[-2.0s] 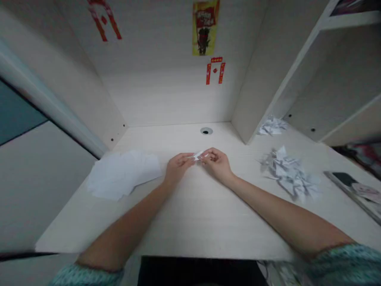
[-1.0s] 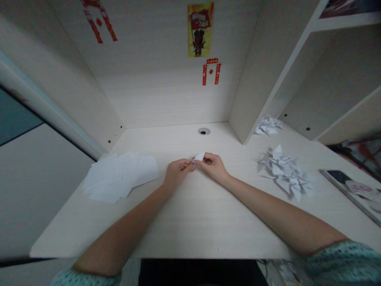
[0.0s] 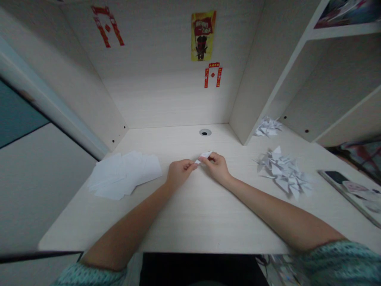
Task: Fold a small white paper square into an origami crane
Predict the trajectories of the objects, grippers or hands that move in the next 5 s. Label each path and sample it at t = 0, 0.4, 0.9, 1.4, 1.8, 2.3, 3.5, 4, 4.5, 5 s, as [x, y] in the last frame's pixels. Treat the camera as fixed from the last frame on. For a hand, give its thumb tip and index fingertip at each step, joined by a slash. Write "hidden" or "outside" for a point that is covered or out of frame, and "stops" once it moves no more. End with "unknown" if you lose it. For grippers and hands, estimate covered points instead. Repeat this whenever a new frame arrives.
folded white origami paper: [203, 157] [202, 157] [203, 157] [197, 160] [194, 160] stops
right hand: [199, 158]/[200, 161] [200, 157]/[201, 160] [200, 156]/[200, 158] [198, 160]/[195, 152] [197, 160]/[193, 155] [198, 160]/[195, 157] stops

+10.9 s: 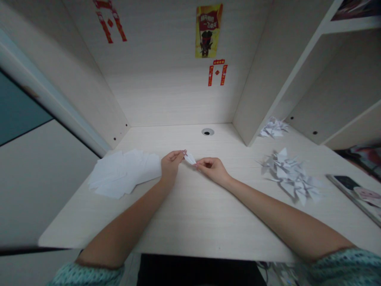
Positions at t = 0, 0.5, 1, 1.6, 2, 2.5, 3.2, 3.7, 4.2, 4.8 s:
folded white origami paper: [190, 158] [189, 159] [192, 155] [190, 156] [190, 156] [190, 157] [191, 159] [193, 161] [194, 159] [197, 162]
left hand: [186, 152]/[186, 153] [185, 151]/[186, 153] [191, 155]/[190, 155] [191, 155]/[191, 160] [191, 155]/[190, 160] [192, 155]/[190, 160] [192, 156]/[190, 161] [192, 159]/[192, 163] [194, 159]/[193, 164] [196, 161]/[196, 165]
right hand: [195, 166]/[195, 169] [194, 166]/[194, 168] [196, 164]/[195, 166] [196, 165]/[194, 165] [196, 164]/[194, 163] [196, 165]/[193, 164] [196, 169]/[195, 156] [197, 169]/[193, 161] [196, 166]/[195, 163] [197, 162]/[199, 162]

